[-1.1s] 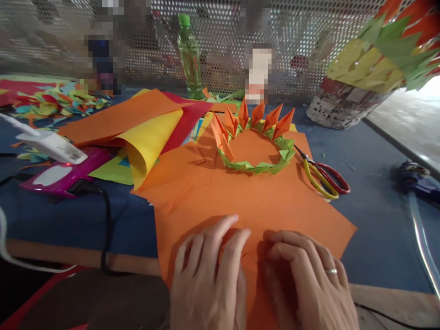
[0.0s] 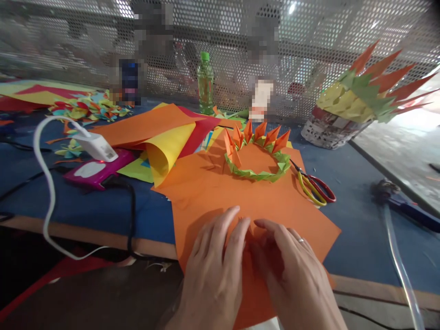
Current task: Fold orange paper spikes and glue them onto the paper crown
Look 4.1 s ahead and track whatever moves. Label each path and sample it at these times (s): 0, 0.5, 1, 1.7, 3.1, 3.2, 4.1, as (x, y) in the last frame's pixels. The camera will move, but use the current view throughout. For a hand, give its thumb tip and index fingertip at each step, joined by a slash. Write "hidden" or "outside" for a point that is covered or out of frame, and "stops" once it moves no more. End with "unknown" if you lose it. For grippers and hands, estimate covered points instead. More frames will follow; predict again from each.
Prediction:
folded orange paper spike: (253, 242) (252, 250) (253, 255) (247, 255) (248, 251) (248, 251) (248, 254)
left hand: (228, 245)/(245, 219) (240, 272)/(249, 268) (228, 268)/(247, 264) (229, 262)/(237, 266) (227, 257)/(237, 249) (228, 258)/(237, 249) unknown
right hand: (263, 245)/(258, 228) (268, 251)/(259, 238) (260, 271)/(256, 268) (259, 264)/(260, 264) (256, 259)/(264, 255) (258, 257)/(263, 252) (260, 257)/(264, 256)

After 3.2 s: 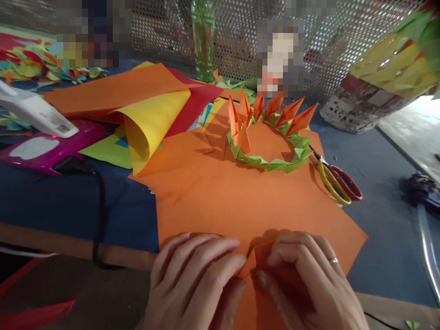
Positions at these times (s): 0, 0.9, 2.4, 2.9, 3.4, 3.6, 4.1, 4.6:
folded orange paper spike: (255, 262) (253, 265) (251, 263) (249, 270) (263, 268) (276, 267) (269, 248) (265, 230)
right hand: (266, 268)/(274, 265) (269, 269)/(275, 270) (259, 265)/(272, 263) (259, 262)/(272, 264) (277, 272)/(285, 265) (321, 287)/(314, 279) (270, 258)/(279, 253) (275, 239)/(280, 222)

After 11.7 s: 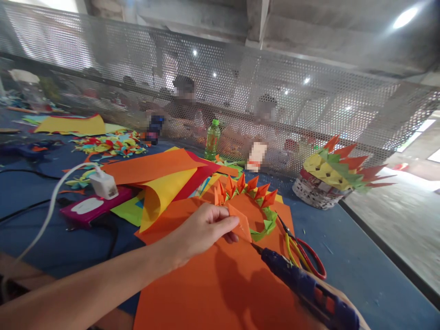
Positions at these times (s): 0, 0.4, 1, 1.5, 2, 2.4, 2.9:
folded orange paper spike: (239, 224) (241, 224) (244, 225) (242, 225) (240, 224) (231, 203) (221, 196)
dark blue hot glue gun: hidden hidden (419, 281) (397, 275) (383, 267) stops

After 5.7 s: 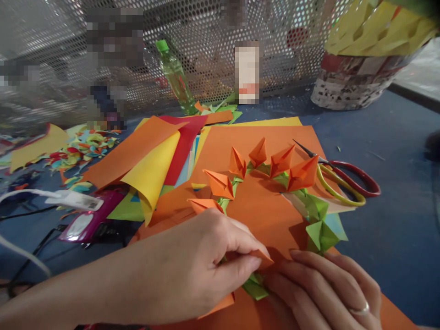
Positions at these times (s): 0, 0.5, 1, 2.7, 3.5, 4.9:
folded orange paper spike: (261, 258) hidden hidden (258, 279) (258, 281) (251, 282)
green and orange paper ring crown: hidden hidden (265, 216) (278, 241) (267, 239) (256, 244)

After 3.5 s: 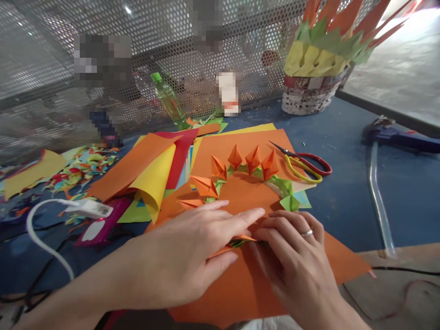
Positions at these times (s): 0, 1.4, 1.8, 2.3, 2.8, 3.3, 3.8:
folded orange paper spike: (244, 238) (241, 243) (241, 248) (239, 250) (237, 246) (238, 254) (238, 253)
green and orange paper ring crown: (242, 199) (241, 203) (235, 206) (233, 206) stops
left hand: (232, 254)/(263, 212) (219, 264)/(222, 183) (229, 241)/(216, 214) (216, 241)/(217, 209) (220, 244)/(213, 211) (215, 243)/(216, 207) (217, 243)/(216, 207)
right hand: (258, 236)/(252, 236) (254, 245)/(251, 248) (255, 248)/(247, 243) (250, 253)/(242, 249) (248, 247)/(244, 252) (246, 251)/(237, 245) (248, 250)/(236, 245)

